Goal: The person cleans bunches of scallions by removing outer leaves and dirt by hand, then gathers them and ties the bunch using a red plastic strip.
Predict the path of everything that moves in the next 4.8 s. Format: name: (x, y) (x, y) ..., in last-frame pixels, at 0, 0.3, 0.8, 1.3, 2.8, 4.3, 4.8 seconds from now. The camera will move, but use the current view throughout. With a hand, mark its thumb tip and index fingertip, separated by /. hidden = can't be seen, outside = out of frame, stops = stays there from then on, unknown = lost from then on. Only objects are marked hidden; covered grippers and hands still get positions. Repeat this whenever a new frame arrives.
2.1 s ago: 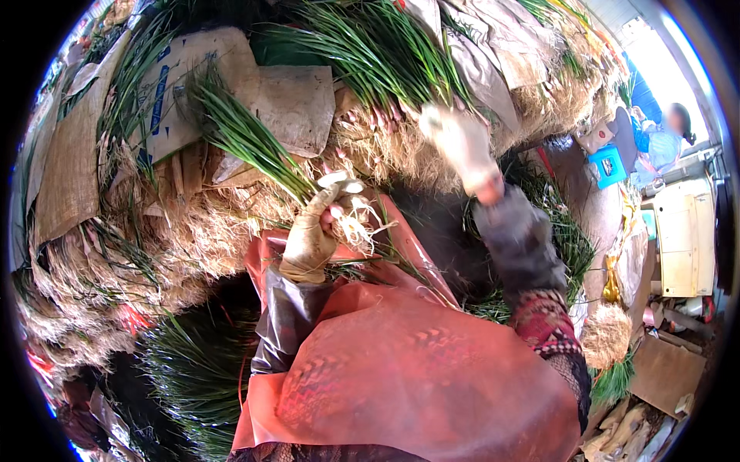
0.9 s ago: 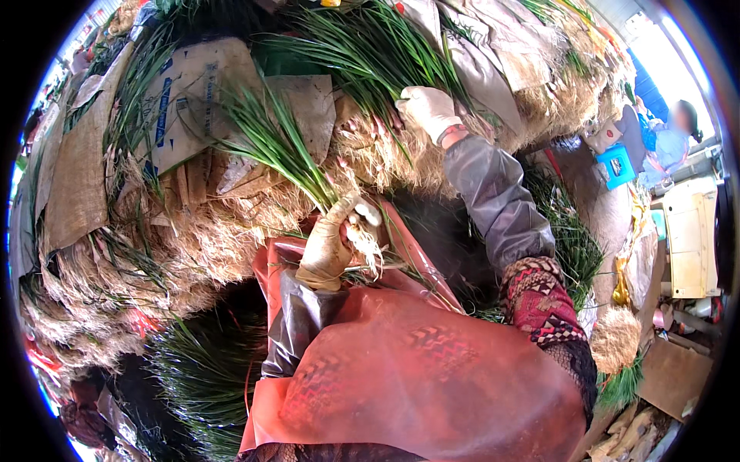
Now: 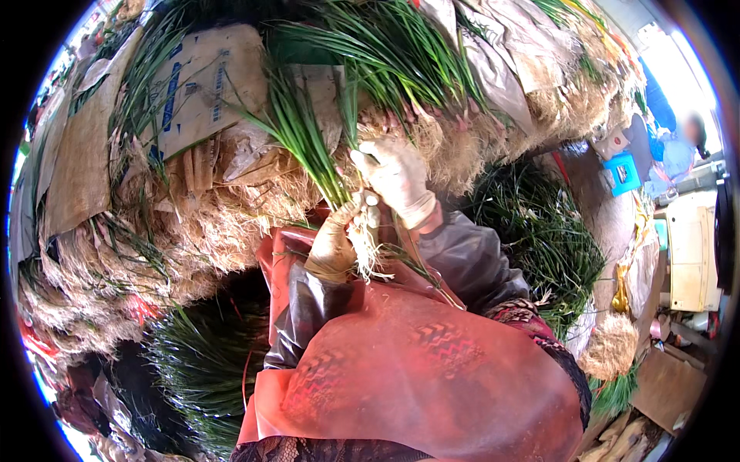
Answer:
bunch of green scallions: (326, 179) (329, 171) (388, 131) (380, 130) (283, 153) (313, 174) (335, 177)
left hand: (350, 201)/(366, 194) (370, 200)/(384, 198) (424, 157)/(428, 162) (405, 148)/(417, 149) (304, 171)/(316, 150) (345, 196)/(358, 188) (372, 202)/(389, 199)
right hand: (361, 152)/(361, 150) (419, 152)/(429, 156) (424, 136)/(420, 132) (417, 108)/(422, 117) (430, 203)/(432, 207) (453, 130)/(460, 125) (420, 181)/(406, 169)

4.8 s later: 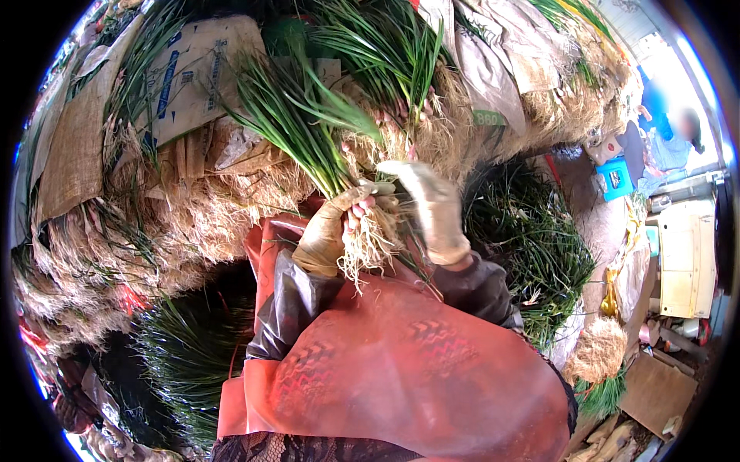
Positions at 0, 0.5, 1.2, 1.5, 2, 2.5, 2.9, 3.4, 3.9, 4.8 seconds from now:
bunch of green scallions: (326, 167) (299, 175) (313, 182) (300, 198) (290, 199) (224, 136) (297, 161) (278, 168) (317, 168) (304, 179)
left hand: (362, 193)/(380, 191) (331, 193)/(352, 186) (337, 204)/(346, 201) (319, 216)/(329, 204) (293, 224)/(302, 215) (226, 153)/(266, 118) (340, 174)/(361, 171) (306, 189)/(319, 183) (351, 188)/(368, 182) (330, 199)/(339, 192)
right hand: (411, 173)/(398, 162) (403, 146)/(413, 145) (360, 170)/(366, 166) (440, 209)/(442, 201) (318, 196)/(314, 180) (420, 133)/(425, 131) (393, 136)/(397, 139) (436, 87)/(438, 84) (374, 145)/(352, 139) (359, 144)/(350, 139)

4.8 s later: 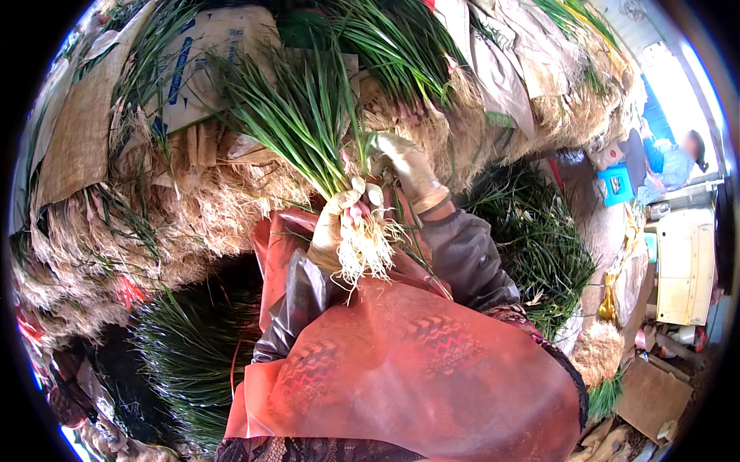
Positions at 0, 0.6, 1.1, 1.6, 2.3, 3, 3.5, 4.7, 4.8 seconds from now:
bunch of green scallions: (324, 171) (322, 174) (322, 177) (323, 173) (316, 171) (347, 161) (328, 168) (341, 177) (343, 176)
left hand: (349, 192)/(359, 186) (346, 192)/(357, 186) (346, 197)/(355, 189) (345, 202)/(348, 194) (341, 193)/(344, 185) (376, 178)/(387, 172) (357, 184)/(372, 181) (366, 195)/(381, 187) (370, 195)/(383, 185)
right hand: (378, 140)/(368, 135) (374, 146)/(359, 149) (383, 141)/(365, 139) (392, 123)/(394, 117) (376, 151)/(372, 146) (405, 164)/(409, 162) (419, 116)/(434, 121) (391, 185)/(387, 176) (401, 171)/(400, 165)

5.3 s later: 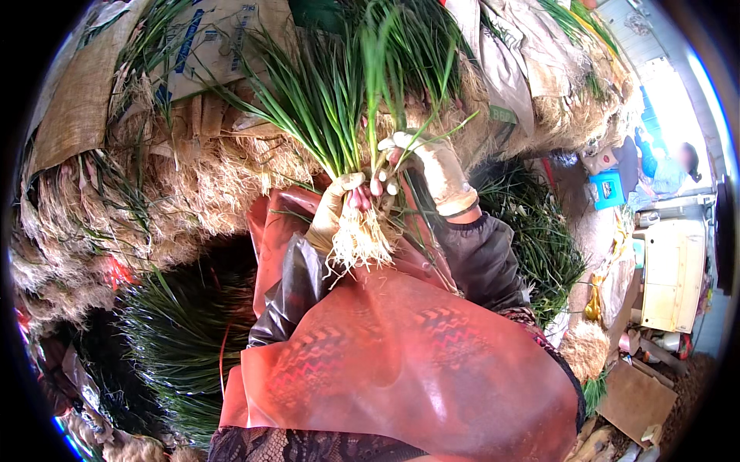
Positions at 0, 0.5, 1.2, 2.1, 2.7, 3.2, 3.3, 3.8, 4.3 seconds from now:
bunch of green scallions: (339, 154) (335, 159) (329, 159) (330, 169) (356, 142) (364, 139) (372, 141) (364, 144) (329, 149)
left hand: (359, 173)/(385, 173) (352, 186)/(368, 185) (344, 180)/(353, 180) (337, 183)/(353, 187) (390, 171)/(402, 164) (394, 160)/(407, 155) (395, 164)/(410, 161) (393, 170)/(402, 174) (350, 176)/(359, 170)
right hand: (405, 140)/(389, 140) (421, 130)/(414, 122) (387, 146)/(389, 147) (384, 162)/(387, 158) (415, 182)/(430, 133) (423, 148)/(427, 147) (423, 150)/(416, 147) (418, 132)/(418, 128) (389, 137)/(393, 131)

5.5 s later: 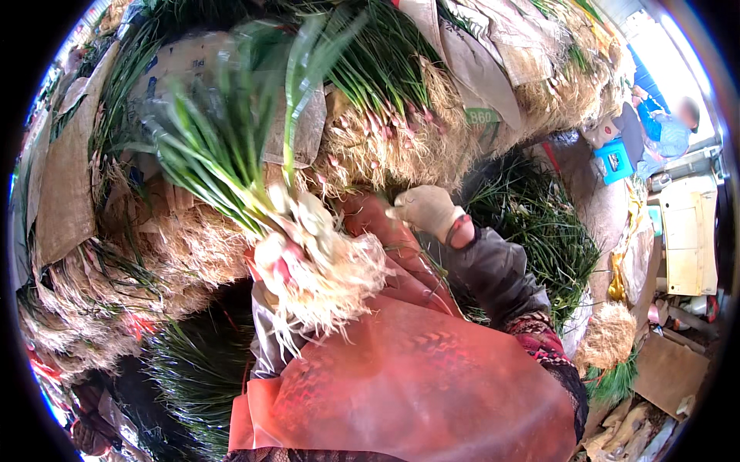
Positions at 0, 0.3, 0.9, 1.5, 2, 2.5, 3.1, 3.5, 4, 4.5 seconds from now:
bunch of green scallions: (249, 206) (291, 194) (330, 198) (321, 206) (296, 208) (302, 212) (289, 229) (291, 234) (149, 145) (261, 205)
left hand: (280, 243)/(297, 221) (334, 215)/(341, 199) (364, 216)/(373, 208) (349, 225)/(360, 226) (324, 219)/(345, 205) (322, 229)/(341, 225) (305, 245)/(324, 244) (313, 258)/(328, 256) (183, 143)/(196, 137) (289, 224)/(305, 212)
right hand: (393, 207)/(395, 200) (390, 104)/(396, 101) (369, 163)/(379, 159) (379, 206)/(378, 197) (398, 124)/(391, 114) (349, 175)/(336, 184) (378, 179)/(375, 148) (356, 180)/(350, 165) (426, 213)/(430, 211) (376, 110)/(373, 113)

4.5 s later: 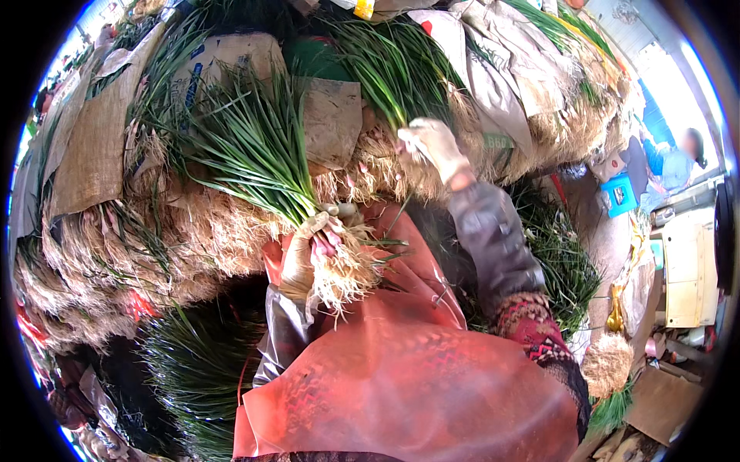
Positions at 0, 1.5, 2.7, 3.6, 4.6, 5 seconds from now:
bunch of green scallions: (294, 196) (326, 210) (332, 201) (330, 199) (362, 203) (384, 178)
left hand: (319, 217)/(334, 208) (347, 225)/(358, 225) (351, 216)/(361, 212) (345, 213)/(366, 204) (353, 217)/(375, 204) (411, 189)/(418, 187)
right hand: (403, 125)/(399, 128) (401, 175)/(404, 183) (372, 183)/(376, 180) (412, 146)/(423, 143) (428, 197)/(421, 184) (515, 237)/(518, 220)

